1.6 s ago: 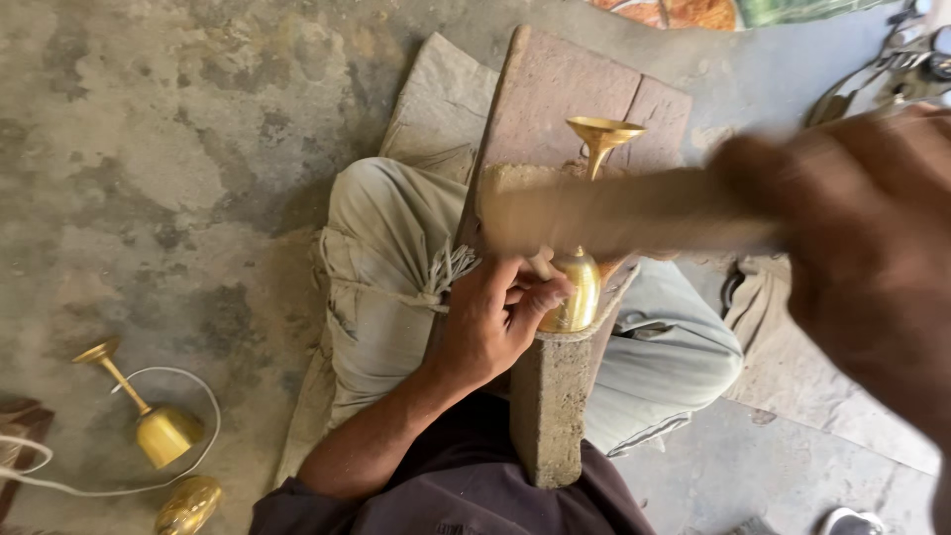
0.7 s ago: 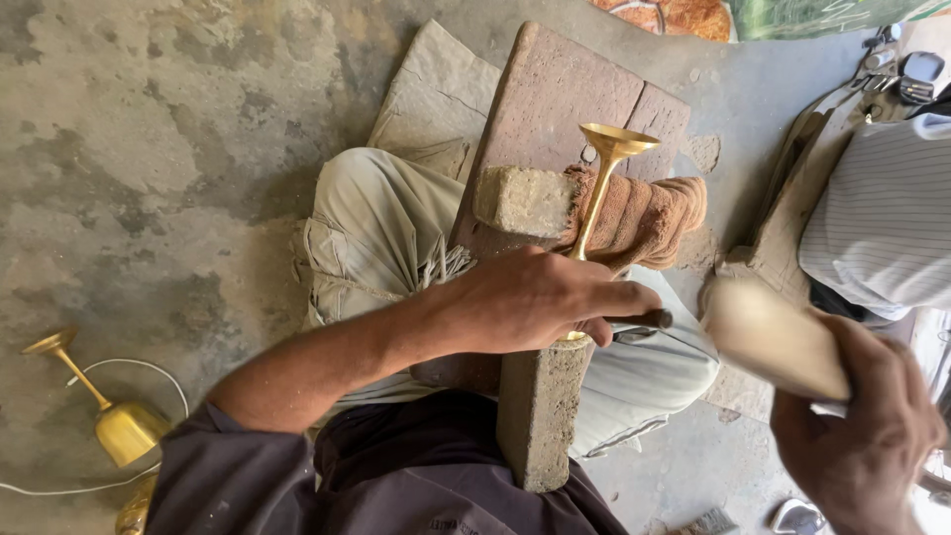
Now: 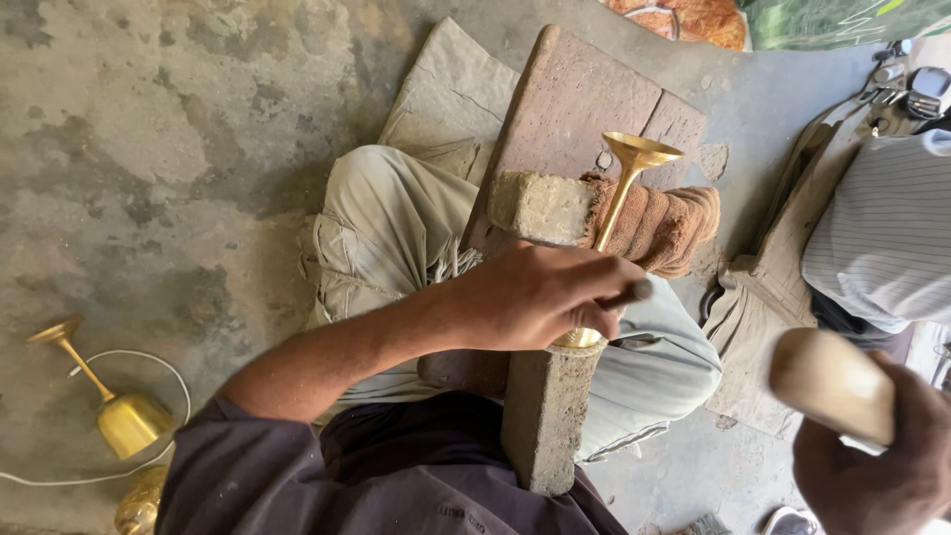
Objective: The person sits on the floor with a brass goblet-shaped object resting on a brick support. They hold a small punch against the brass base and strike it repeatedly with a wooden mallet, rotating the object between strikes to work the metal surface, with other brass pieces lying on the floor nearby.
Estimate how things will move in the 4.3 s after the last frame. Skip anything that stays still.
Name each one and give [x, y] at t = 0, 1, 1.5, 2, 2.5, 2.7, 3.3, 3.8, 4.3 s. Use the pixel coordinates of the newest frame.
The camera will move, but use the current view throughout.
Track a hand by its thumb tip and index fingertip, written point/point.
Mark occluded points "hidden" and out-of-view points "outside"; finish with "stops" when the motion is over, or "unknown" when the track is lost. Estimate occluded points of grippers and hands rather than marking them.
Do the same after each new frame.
wooden mallet stick: [837, 386] [671, 231] [712, 279] [555, 235] [636, 326] [791, 303] [771, 292] [799, 272] [726, 319]
small punch: [624, 296] [559, 285] [537, 292] [517, 298] [540, 266] [550, 252] [622, 303] [614, 304] [595, 311]
left hand: [617, 325]/[647, 305] [579, 317]/[571, 289] [584, 328]/[591, 305] [551, 319]/[539, 309] [562, 343]/[545, 322] [574, 287]/[564, 249] [583, 305]/[639, 287] [581, 325]/[625, 290] [585, 337]/[605, 302]
right hand: [830, 394]/[882, 378] [798, 259]/[759, 189] [807, 291]/[804, 233] [672, 240]/[656, 196] [771, 328]/[734, 264] [832, 334]/[841, 273] [766, 329]/[801, 296] [760, 337]/[788, 304] [794, 362]/[803, 312]

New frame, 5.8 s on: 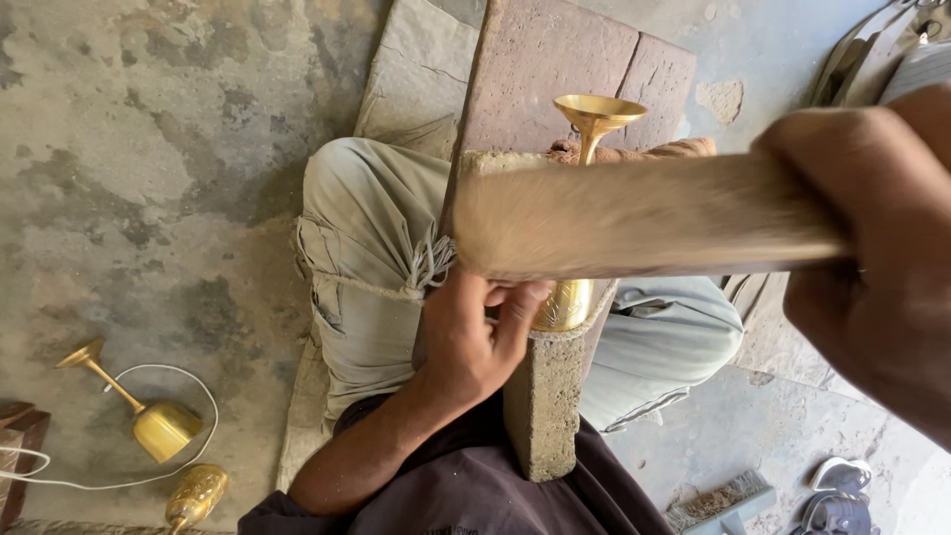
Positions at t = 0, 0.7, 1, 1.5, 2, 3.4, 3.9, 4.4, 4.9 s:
wooden mallet stick: [669, 215] [590, 181] [616, 207] [693, 233] [828, 256] [710, 194] [676, 228] [874, 197] [738, 270]
small punch: hidden [517, 261] [528, 267] [546, 275] [610, 257] [522, 265] [545, 282] [590, 282] [519, 251]
left hand: [546, 286]/[531, 275] [550, 281]/[538, 270] [553, 278]/[533, 261] [569, 290]/[555, 270] [603, 294]/[615, 255] [554, 292]/[536, 273] [564, 308]/[553, 280] [575, 313]/[600, 268] [544, 280]/[535, 262]
right hand: [800, 207]/[771, 154] [717, 177]/[702, 122] [726, 187]/[723, 136] [801, 234]/[795, 197] [840, 308]/[858, 255] [821, 217]/[819, 162] [760, 220]/[757, 181] [793, 303]/[811, 278] [800, 305]/[816, 249]

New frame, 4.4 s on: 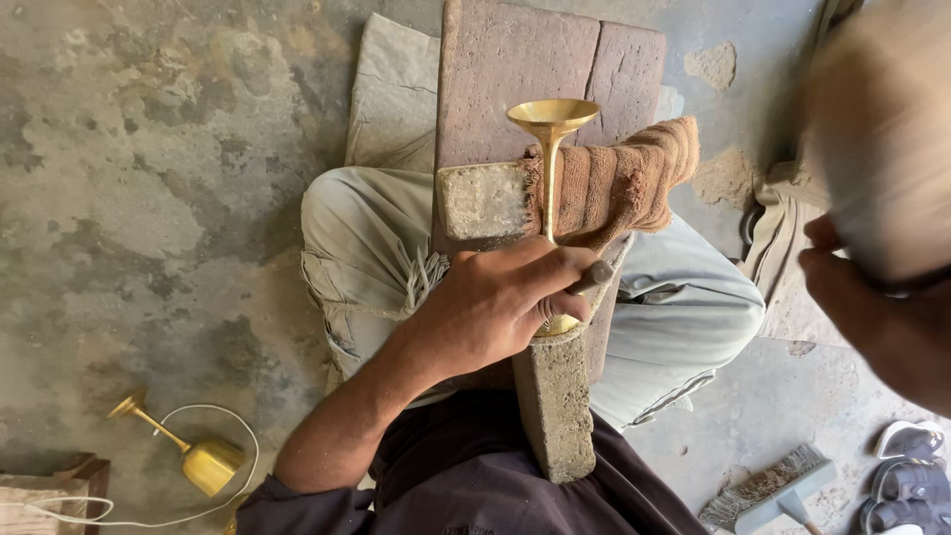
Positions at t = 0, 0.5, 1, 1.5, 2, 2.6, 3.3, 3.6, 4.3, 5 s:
wooden mallet stick: [884, 149] [741, 247] [723, 299] [617, 351] [591, 412] [591, 412] [591, 412] [615, 357] outside outside
small punch: [591, 278] [517, 256] [390, 272] [321, 343] [361, 350] [394, 346] [406, 303] [511, 259] [545, 249] [536, 258]
left hand: [582, 309]/[598, 263] [545, 282]/[534, 264] [414, 282]/[401, 281] [366, 362]/[338, 341] [397, 368]/[375, 350] [428, 367]/[406, 348] [455, 330]/[424, 296] [533, 289]/[530, 236] [556, 283]/[554, 239] [552, 289]/[550, 255]
right hand: [816, 269]/[832, 240] [817, 272]/[824, 213] [671, 308]/[708, 307] [592, 361]/[627, 329] [648, 385]/[680, 337] [705, 374]/[735, 346] [594, 371]/[623, 343] [581, 386]/[606, 356] [780, 245]/[832, 184] [744, 249]/[763, 182]

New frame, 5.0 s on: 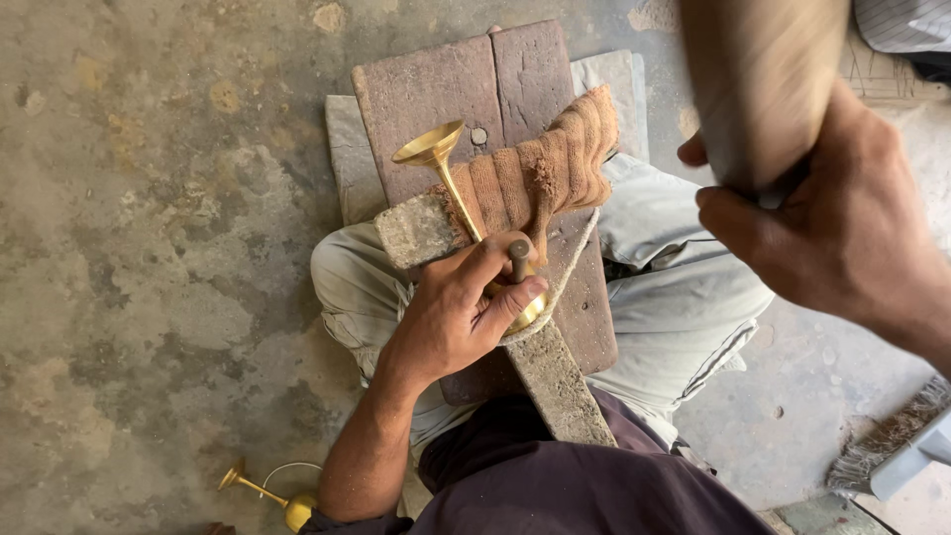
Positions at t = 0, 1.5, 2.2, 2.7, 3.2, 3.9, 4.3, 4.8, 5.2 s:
wooden mallet stick: [765, 89] [695, 122] [620, 226] [699, 135] [661, 234] [648, 281] [699, 252] [655, 137] [558, 258]
small punch: [519, 260] [531, 282] [541, 296] [549, 306] [557, 313] [555, 325] [517, 276] [523, 289] [427, 265]
left hand: [542, 285]/[533, 253] [547, 308]/[539, 271] [551, 325]/[550, 288] [555, 333]/[564, 291] [562, 341]/[573, 302] [560, 350]/[573, 317] [538, 305]/[527, 274] [542, 310]/[533, 288] [479, 285]/[469, 262]
right hand: [720, 188]/[714, 117] [756, 218]/[726, 155] [761, 255]/[751, 176] [782, 260]/[770, 183] [802, 277]/[798, 193] [825, 329]/[800, 243] [822, 293]/[793, 206] [772, 224]/[747, 163] [605, 288]/[613, 237]

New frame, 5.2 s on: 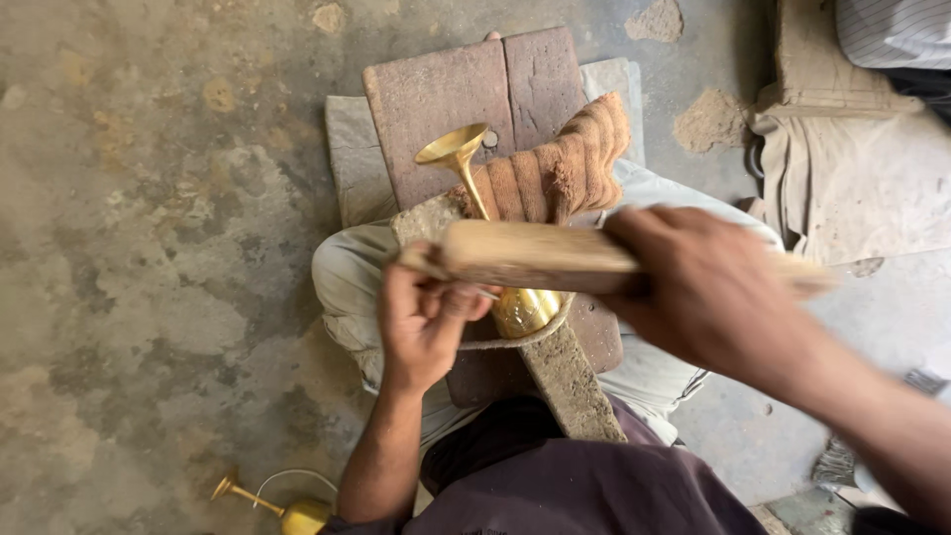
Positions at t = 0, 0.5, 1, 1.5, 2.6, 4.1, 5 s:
wooden mallet stick: [594, 260] [521, 225] [786, 184] [629, 231] [641, 263] [632, 273] [695, 242]
small punch: [431, 267] [453, 325] [514, 280] [501, 294] hidden hidden [493, 289]
brass goblet: [520, 302] [497, 263] stops
left hand: [484, 287]/[472, 264] [485, 339]/[465, 321] [542, 305]/[524, 259] [526, 303]/[508, 279] [531, 306]/[519, 281] [535, 317]/[527, 284] [533, 304]/[519, 269]
right hand: [607, 290]/[614, 239] [531, 301]/[543, 230] [767, 270]/[808, 183] [736, 235]/[696, 153] [738, 263]/[695, 193] [746, 290]/[707, 212] [770, 253]/[733, 156]

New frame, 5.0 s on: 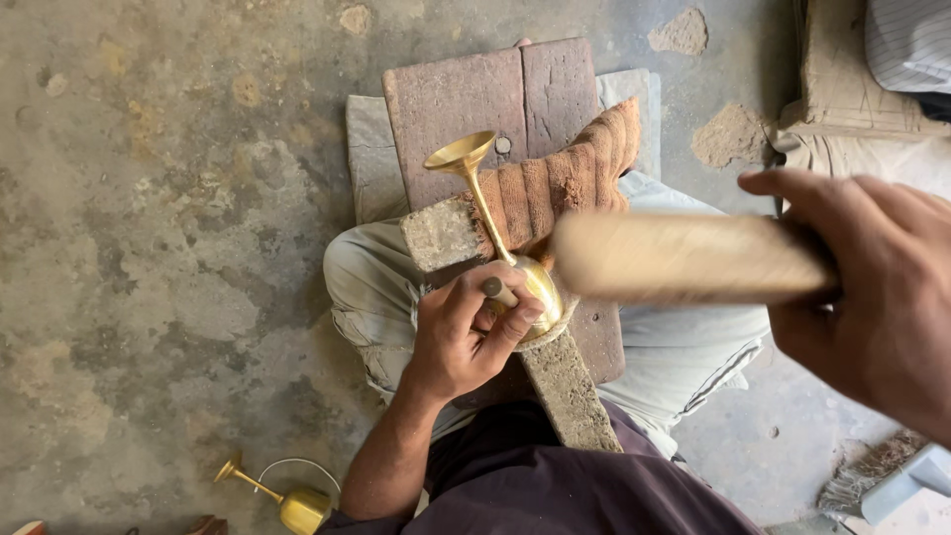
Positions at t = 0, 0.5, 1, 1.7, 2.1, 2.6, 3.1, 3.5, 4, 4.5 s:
wooden mallet stick: [706, 257] [631, 232] [633, 224] [661, 216] [657, 248] [663, 246] [672, 237] [750, 256] [734, 355] [759, 201]
small punch: [499, 293] [523, 301] [522, 299] [534, 297] [538, 298] [544, 299] [550, 300] [439, 279] [428, 293] [473, 252]
left hand: [538, 310]/[527, 274] [547, 315]/[532, 293] [549, 320]/[543, 288] [554, 324]/[549, 288] [557, 327]/[554, 288] [562, 330]/[565, 284] [563, 334]/[568, 289] [480, 289]/[477, 268] [460, 298]/[441, 277] [504, 264]/[482, 237]
right hand: [782, 272]/[749, 172] [706, 187]/[700, 164] [739, 206]/[703, 159] [757, 223]/[717, 166] [744, 217]/[707, 182] [761, 234]/[723, 178] [774, 230]/[743, 184] [777, 290]/[791, 233] [699, 356]/[722, 353] [746, 274]/[796, 206]

